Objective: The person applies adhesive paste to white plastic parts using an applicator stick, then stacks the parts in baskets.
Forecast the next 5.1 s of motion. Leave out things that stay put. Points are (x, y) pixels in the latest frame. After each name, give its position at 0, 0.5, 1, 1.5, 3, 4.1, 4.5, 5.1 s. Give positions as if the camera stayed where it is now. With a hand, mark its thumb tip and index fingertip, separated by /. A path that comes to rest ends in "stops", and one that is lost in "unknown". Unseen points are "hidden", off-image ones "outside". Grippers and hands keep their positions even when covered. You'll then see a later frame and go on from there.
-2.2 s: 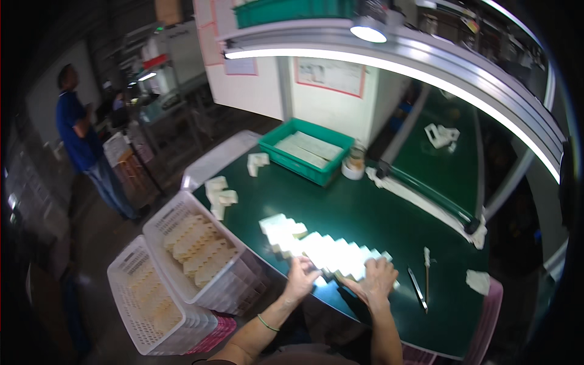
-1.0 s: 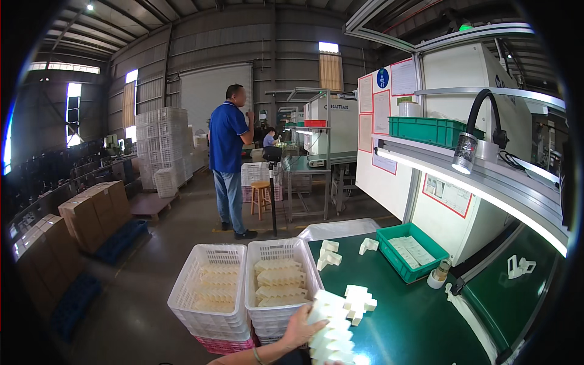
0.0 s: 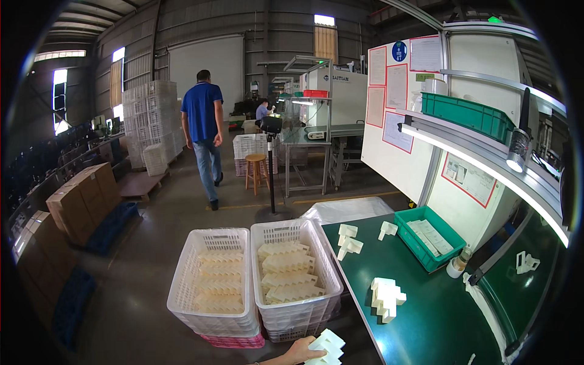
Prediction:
long nested row of white plastic parts: (327, 351) (351, 354) outside outside outside outside stops
applicator stick with white tip: outside outside outside outside (386, 358) outside outside outside
left hand: (326, 353)/(318, 347) (347, 360)/(343, 351) outside/(356, 362) outside/(347, 359) outside/(318, 358) outside/(310, 359) stops
right hand: outside outside outside outside outside/(389, 363) outside outside outside

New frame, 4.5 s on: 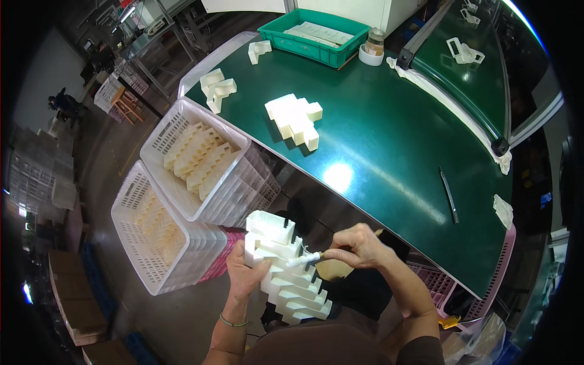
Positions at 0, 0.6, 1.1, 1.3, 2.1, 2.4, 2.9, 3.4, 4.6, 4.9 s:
applicator stick with white tip: (318, 257) (310, 246) (313, 257) (324, 260) (339, 289) (341, 299) (349, 305) (337, 287) (322, 259) (324, 250)
left hand: (272, 260)/(262, 246) (272, 255)/(264, 241) (265, 253)/(259, 238) (263, 252)/(256, 238) (276, 248)/(270, 236) (277, 247)/(271, 235) (273, 249)/(267, 236) (251, 254)/(245, 238) (270, 259)/(261, 243) (277, 261)/(266, 245)
right hand: (325, 255)/(336, 253) (321, 251)/(332, 249) (323, 261)/(330, 262) (328, 262)/(332, 261) (344, 289)/(349, 289) (347, 296)/(352, 296) (356, 306)/(358, 309) (341, 293)/(346, 299) (326, 268)/(330, 272) (332, 255)/(336, 260)

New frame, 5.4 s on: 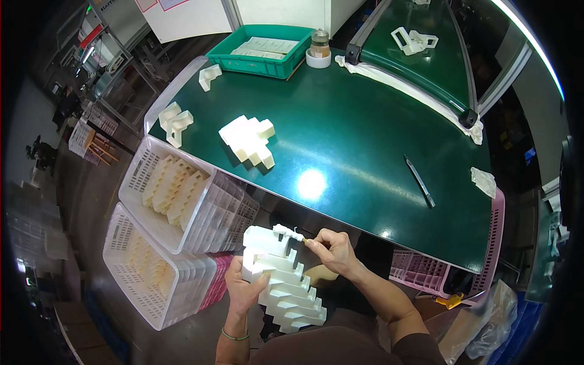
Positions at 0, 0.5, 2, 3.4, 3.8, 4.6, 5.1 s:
long nested row of white plastic parts: (282, 280) (281, 273) (307, 270) (281, 267) (250, 285) (180, 200) (179, 199)
applicator stick with white tip: (301, 238) (402, 193) (479, 206) stops
yellow air blow gun: (449, 301) (449, 301) (394, 295) hidden hidden hidden hidden
left hand: (267, 275)/(256, 260) (256, 255)/(251, 243) (300, 242)/(291, 235) (268, 247)/(259, 244) (231, 272)/(229, 273) (174, 219)/(179, 217) (179, 222)/(182, 219)
right hand: (308, 243)/(316, 248) (407, 210)/(408, 212) (388, 299)/(392, 291) (355, 301)/(354, 288) (290, 320)/(287, 304) (200, 195)/(196, 177) (198, 190)/(191, 176)

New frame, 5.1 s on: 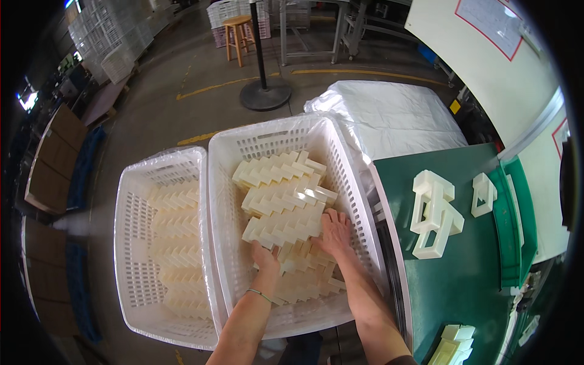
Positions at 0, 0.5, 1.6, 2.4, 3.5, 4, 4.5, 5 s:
short nested stack of white plastic parts: (454, 346) (454, 346) (495, 253) (491, 219) stops
white L-shaped plastic part: (492, 354) (492, 354) (492, 354) (492, 354) (492, 354) (482, 352) outside outside
white L-shaped plastic part: hidden hidden hidden (489, 244) (444, 245) stops
left hand: (256, 239)/(259, 234) (253, 231)/(253, 229) (431, 324)/(432, 326) (426, 323)/(428, 326) (419, 322)/(417, 313) (415, 313)/(413, 314) outside outside
right hand: (314, 240)/(324, 217) (305, 236)/(315, 214) (480, 268)/(497, 255) (477, 242)/(476, 242) (428, 285)/(443, 266) (475, 361)/(481, 359) outside outside

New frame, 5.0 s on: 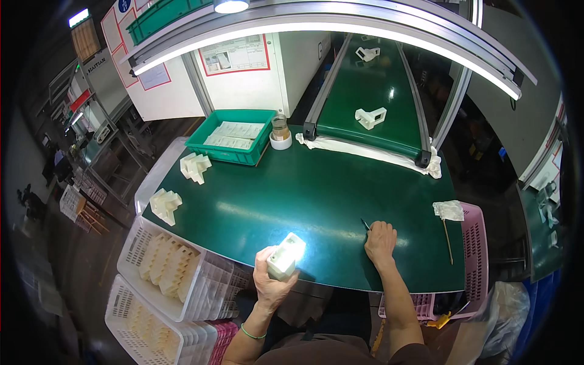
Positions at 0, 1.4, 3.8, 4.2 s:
applicator stick with white tip: (447, 236) (447, 236) (417, 216) (348, 257)
white L-shaped plastic part: (286, 256) (235, 201) hidden hidden
white L-shaped plastic part: (370, 118) (370, 118) (312, 228) (308, 251)
slim metal knife: (367, 226) (243, 200) hidden hidden
left hand: (298, 270)/(275, 250) (245, 238)/(236, 233) (324, 246)/(299, 222) (305, 255)/(282, 236)
right hand: (368, 232)/(373, 230) (238, 207)/(241, 213) (426, 238)/(427, 238) (356, 272)/(357, 265)

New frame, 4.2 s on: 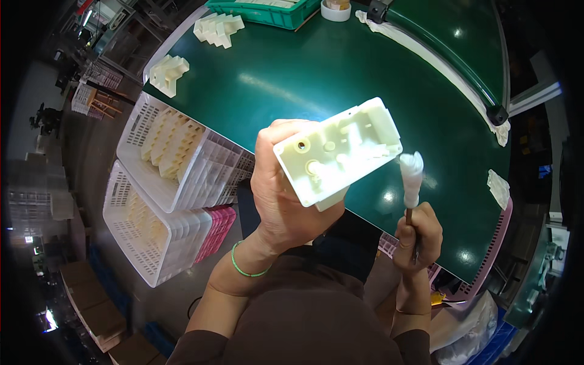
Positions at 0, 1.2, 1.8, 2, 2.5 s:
applicator stick with white tip: (410, 205) (333, 144) (236, 94) (193, 72) (177, 67)
white L-shaped plastic part: (337, 153) (308, 144) (233, 117) (205, 93) (188, 79)
left hand: (346, 174)/(320, 133) (312, 169)/(271, 115) (216, 126)/(237, 118) (187, 122)/(201, 109) (183, 164)/(183, 160)
right hand: (401, 222)/(407, 214) (366, 199)/(368, 187) (258, 159)/(262, 146) (209, 112)/(210, 116) (179, 88)/(185, 91)

